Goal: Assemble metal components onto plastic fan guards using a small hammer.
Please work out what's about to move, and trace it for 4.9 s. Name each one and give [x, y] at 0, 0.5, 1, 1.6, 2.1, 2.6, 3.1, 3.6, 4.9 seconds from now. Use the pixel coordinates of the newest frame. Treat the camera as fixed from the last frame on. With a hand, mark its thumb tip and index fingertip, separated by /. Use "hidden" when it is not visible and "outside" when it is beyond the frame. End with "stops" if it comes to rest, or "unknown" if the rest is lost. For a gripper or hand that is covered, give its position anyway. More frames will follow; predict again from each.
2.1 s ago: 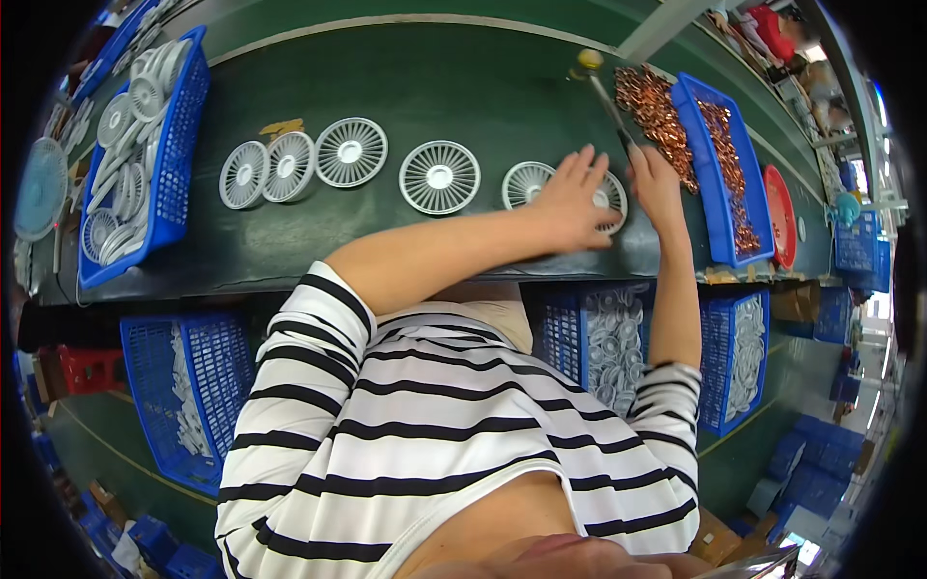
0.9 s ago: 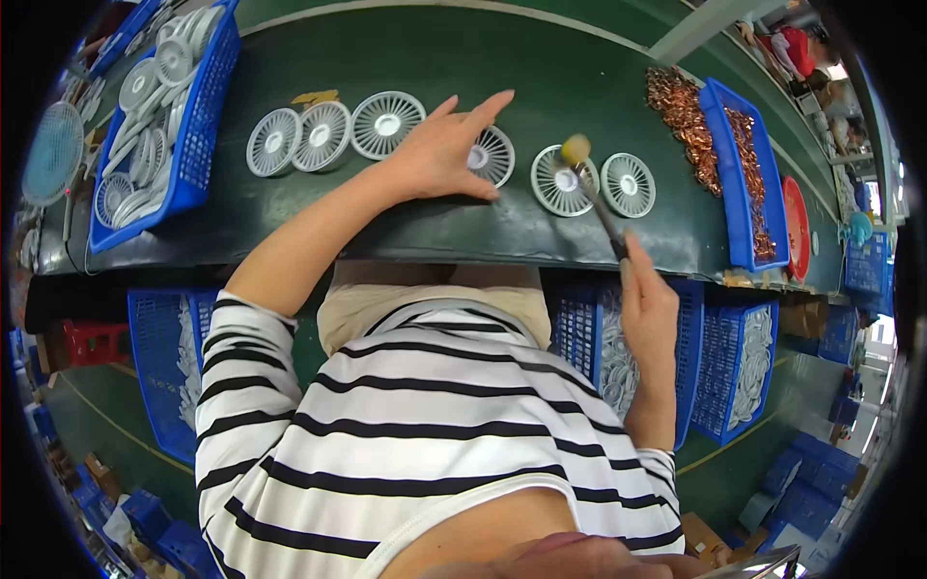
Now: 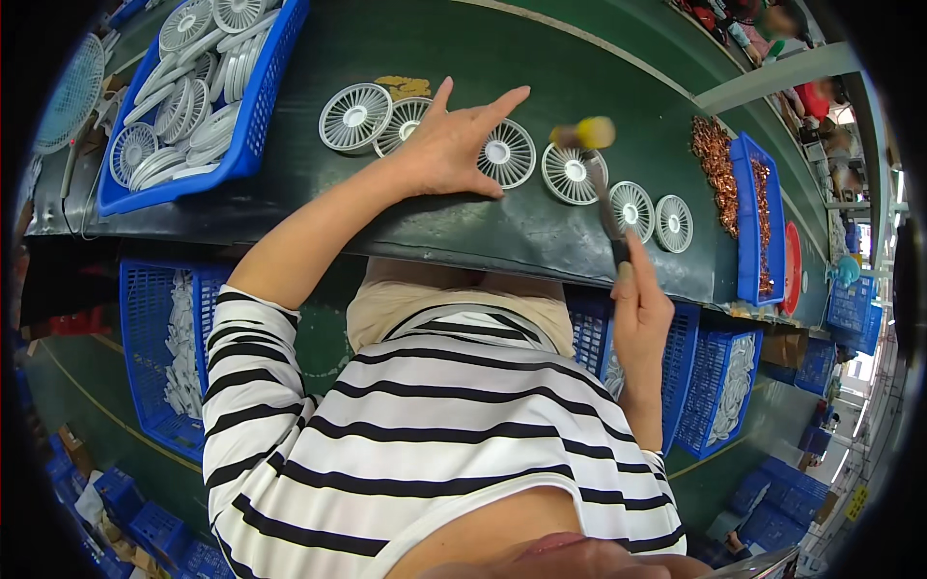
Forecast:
small yellow-headed hammer: [604, 203] [539, 194] [488, 169] [405, 120] [435, 159] [552, 193] [562, 4] [596, 114] [622, 168]
white round fan guard: [674, 223] [674, 223] [674, 223] [674, 223] [674, 223] [622, 151] outside stops
white round fan guard: [630, 213] [630, 213] [630, 213] [630, 213] [630, 213] [568, 153] outside stops
white round fan guard: [407, 130] [418, 130] [426, 145] [444, 135] [444, 135] [465, 108] outside outside outside
white round fan guard: [355, 117] [355, 117] [355, 117] [353, 130] [355, 136] [499, 155] outside stops
left hand: [497, 192]/[524, 88] [465, 174]/[489, 69] [430, 178]/[424, 71] [377, 157]/[345, 64] [369, 174]/[359, 91] [499, 205]/[523, 151] [501, 0]/outside [285, 3]/outside [432, 61]/outside
right hand: [623, 271]/[629, 235] [572, 249]/[573, 215] [546, 222]/[542, 184] [491, 187]/[485, 155] [481, 210]/[496, 168] [582, 227]/[605, 218] [580, 29]/[603, 42] [607, 144]/[632, 151] [682, 152]/[687, 157]

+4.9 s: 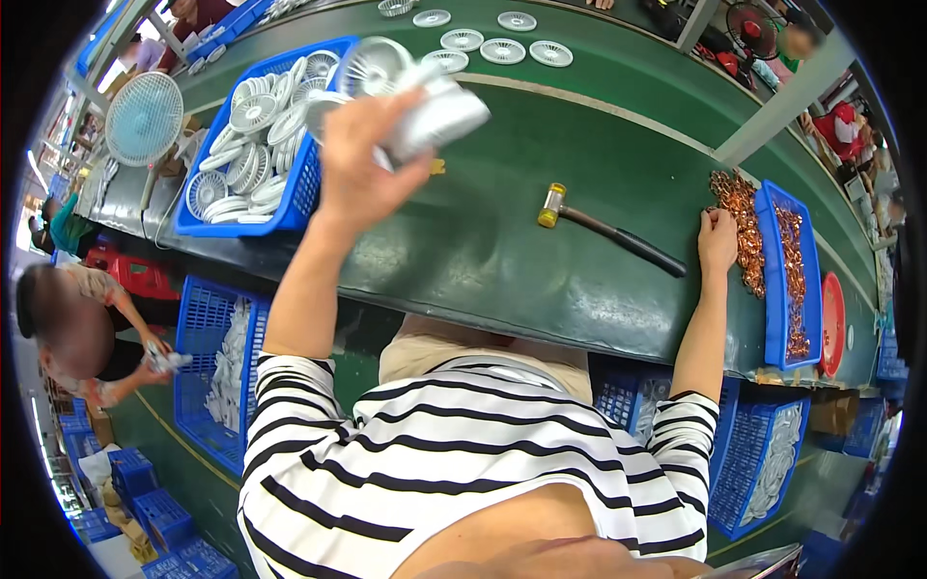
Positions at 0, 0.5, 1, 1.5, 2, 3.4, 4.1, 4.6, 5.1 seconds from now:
white round fan guard: [432, 119] [419, 153] [405, 158] [584, 250] [571, 267] [608, 285] stops
white round fan guard: hidden [452, 161] [452, 161] [452, 161] [452, 161] [476, 185] [549, 243] [550, 269] [555, 258]
white round fan guard: [330, 116] [365, 216] stops
small copper ring: hidden hidden hidden [593, 256] [573, 271] hidden hidden hidden hidden
small copper ring: hidden hidden hidden hidden hidden [653, 235] [558, 249] hidden hidden
left hand: [422, 151]/[420, 95] [397, 154]/[396, 139] [388, 160]/[391, 161] [563, 254]/[564, 228] [563, 292]/[566, 231] [486, 195]/[472, 188] [533, 259]/[530, 234] [550, 265]/[550, 236] [556, 291]/[568, 250]
right hand: [704, 213]/[710, 217] [728, 218]/[729, 226] [706, 232]/[711, 238] [584, 270]/[596, 268] [572, 281]/[581, 263] [645, 250]/[653, 247] [548, 268]/[557, 262] [556, 288]/[554, 256] [725, 224]/[727, 234]

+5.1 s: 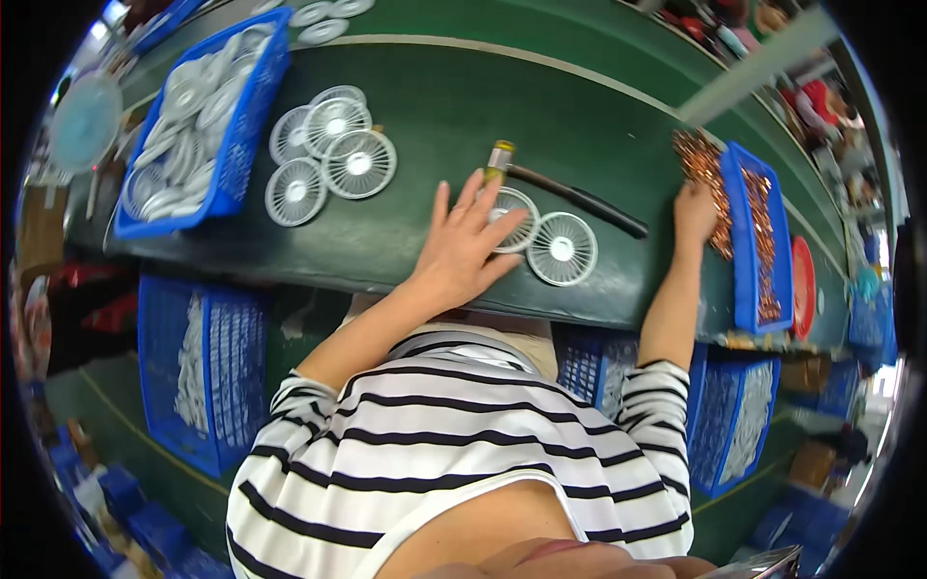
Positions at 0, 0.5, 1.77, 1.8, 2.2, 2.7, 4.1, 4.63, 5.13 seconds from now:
white round fan guard: [358, 164] [363, 162] [494, 212] [493, 215] [492, 211] [457, 225] [452, 201] stops
white round fan guard: [295, 191] [295, 191] [295, 191] [295, 191] [295, 191] [295, 191] [483, 219] [494, 233] [430, 213]
left hand: [507, 256]/[517, 211] [392, 181]/[355, 139] [469, 191]/[487, 183] [471, 194]/[487, 183] [477, 226]/[476, 191] [467, 237]/[459, 194] [441, 193]/[475, 197] [473, 225]/[483, 202] [428, 222]/[420, 179]
right hand: [688, 183]/[691, 192] [672, 187]/[686, 198] [518, 236]/[525, 231] [511, 233]/[519, 226] [497, 227]/[507, 201] [636, 175]/[652, 161] [492, 246]/[509, 239] [481, 252]/[494, 216] [608, 191]/[616, 164]

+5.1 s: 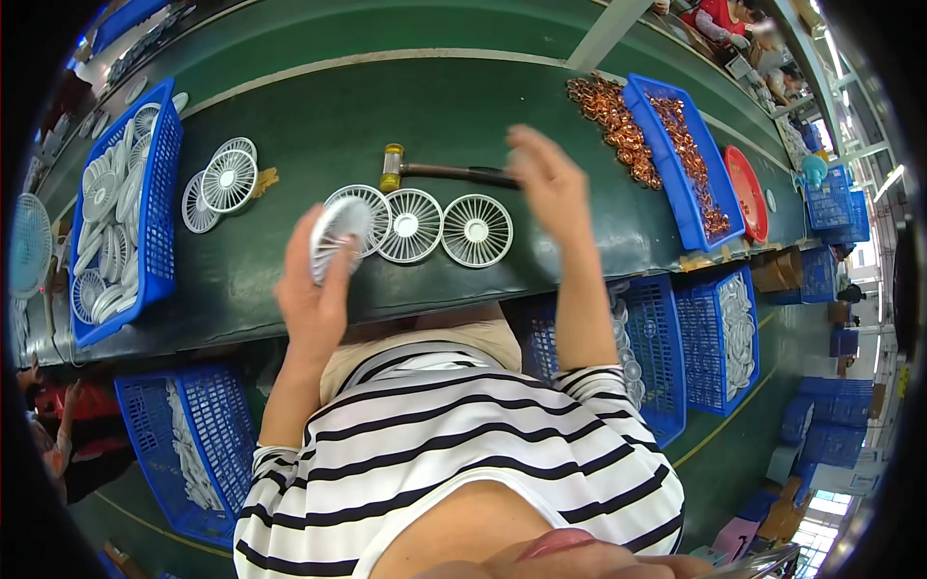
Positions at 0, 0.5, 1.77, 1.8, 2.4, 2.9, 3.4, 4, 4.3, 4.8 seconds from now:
white round fan guard: [339, 239] [310, 230] stops
white round fan guard: [229, 179] [230, 181] [394, 225] [396, 226] [422, 275] [256, 250] stops
white round fan guard: [201, 201] [201, 201] [201, 201] [201, 201] [201, 201] [201, 201] [199, 197] [377, 218] [399, 232] [412, 269]
small copper ring: hidden hidden [405, 227] [406, 226] [431, 279] hidden hidden hidden hidden hidden
small copper ring: hidden hidden hidden hidden hidden hidden hidden [471, 219] [416, 224] hidden
left hand: [340, 248]/[321, 209] [295, 188]/[250, 153] [387, 225]/[379, 198] [390, 227]/[380, 200] [420, 272]/[417, 226] [286, 267]/[268, 241] [215, 202]/[199, 183] [346, 211]/[372, 202] [389, 232]/[390, 199] [403, 255]/[413, 222]
right hand: [513, 161]/[515, 133] [627, 156]/[633, 160] [412, 240]/[414, 233] [414, 242]/[415, 234] [443, 288]/[418, 265] [608, 148]/[615, 157] [603, 157]/[608, 159] [464, 238]/[474, 230] [421, 241]/[427, 237] [420, 279]/[418, 246]

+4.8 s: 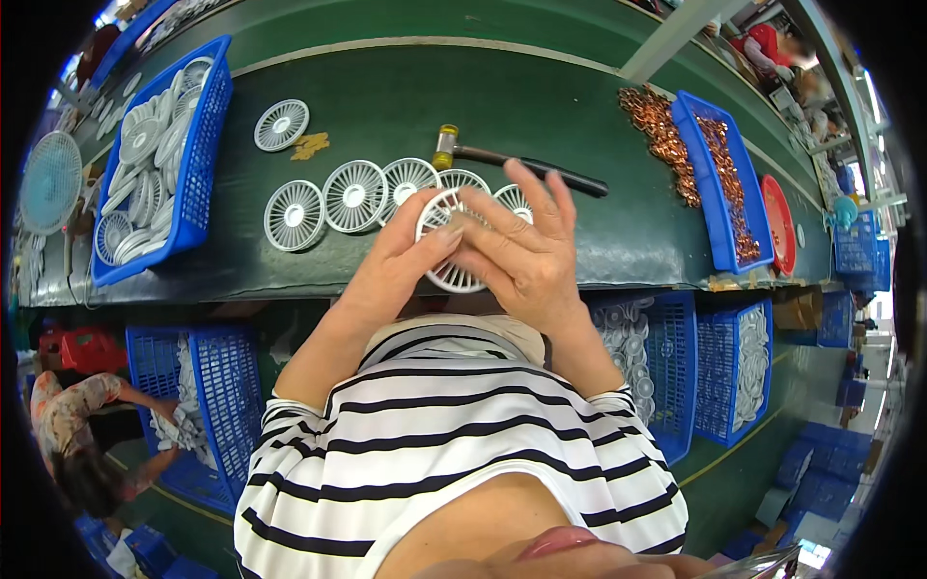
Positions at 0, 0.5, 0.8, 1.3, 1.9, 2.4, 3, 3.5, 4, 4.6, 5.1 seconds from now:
small yellow-headed hammer: [519, 164] [519, 164] [519, 164] [519, 164] [519, 164] [519, 164] [519, 164] [519, 164] [519, 164] [515, 150] [652, 266]
white round fan guard: [461, 239] [514, 269] [607, 258] [585, 233] stops
white round fan guard: [281, 124] [281, 124] [281, 124] [281, 124] [286, 94] [459, 195] [464, 219] [475, 250] [435, 229] [240, 211] [242, 211]
small copper ring: hidden hidden hidden hidden [592, 166] [475, 204] [463, 215] [482, 260] hidden hidden hidden
left hand: [450, 228]/[461, 200] [520, 289]/[526, 234] [590, 277]/[626, 261] [491, 156]/[498, 119] [288, 105]/[279, 109] [430, 184]/[446, 171] [445, 212]/[453, 182] [477, 266]/[469, 209] [434, 252]/[427, 207] [255, 217]/[251, 203] [579, 274]/[602, 195]
right hand: [462, 255]/[465, 222] [539, 275]/[522, 236] [665, 152]/[671, 148] [662, 153]/[665, 151] [585, 185]/[594, 178] [468, 223]/[483, 217] [470, 227]/[477, 194] [490, 249]/[485, 188] [480, 229]/[475, 184] [558, 167]/[568, 157] [659, 322]/[657, 298]

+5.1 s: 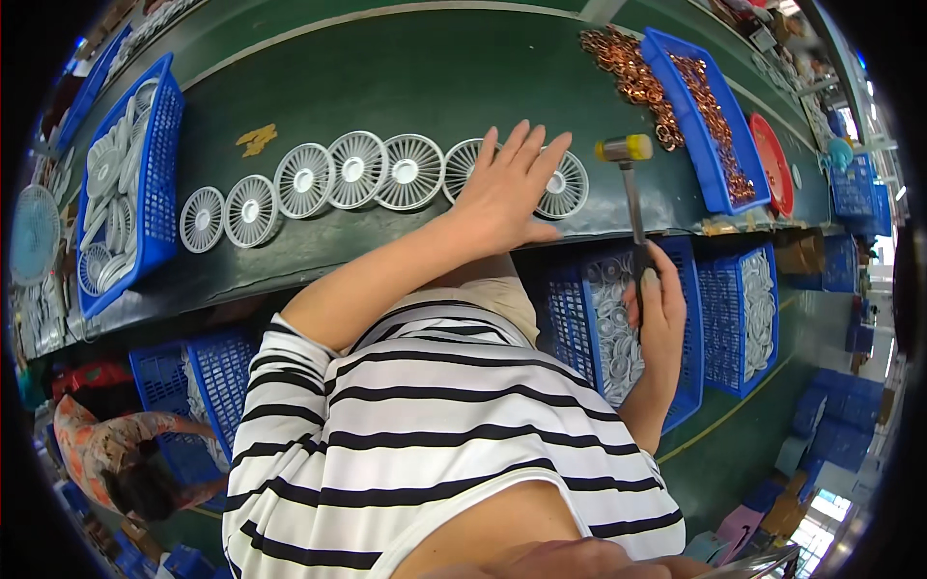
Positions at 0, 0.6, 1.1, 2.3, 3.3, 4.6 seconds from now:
small yellow-headed hammer: [634, 211] [648, 219] [575, 251] [559, 194] [492, 213] [482, 159]
white round fan guard: [477, 172] [477, 172] [488, 176] [507, 121] stops
white round fan guard: [406, 172] [406, 172] [406, 172] [427, 175] [436, 133] [436, 133]
white round fan guard: [355, 169] [355, 169] [355, 169] [355, 169] [362, 174] [400, 165]
white round fan guard: [304, 181] [304, 181] [304, 181] [304, 181] [304, 181] [334, 194]
white round fan guard: [556, 184] [561, 180] [565, 161] stops
left hand: [553, 227]/[565, 139] [562, 214]/[565, 113] [486, 215]/[501, 115] [435, 204]/[432, 110] [372, 208]/[363, 110] [350, 220]/[307, 134]
right hand: [648, 272]/[644, 246] [649, 286]/[654, 248] [606, 295]/[603, 261] [593, 256]/[587, 219] [536, 248]/[528, 223] [515, 233]/[498, 188]

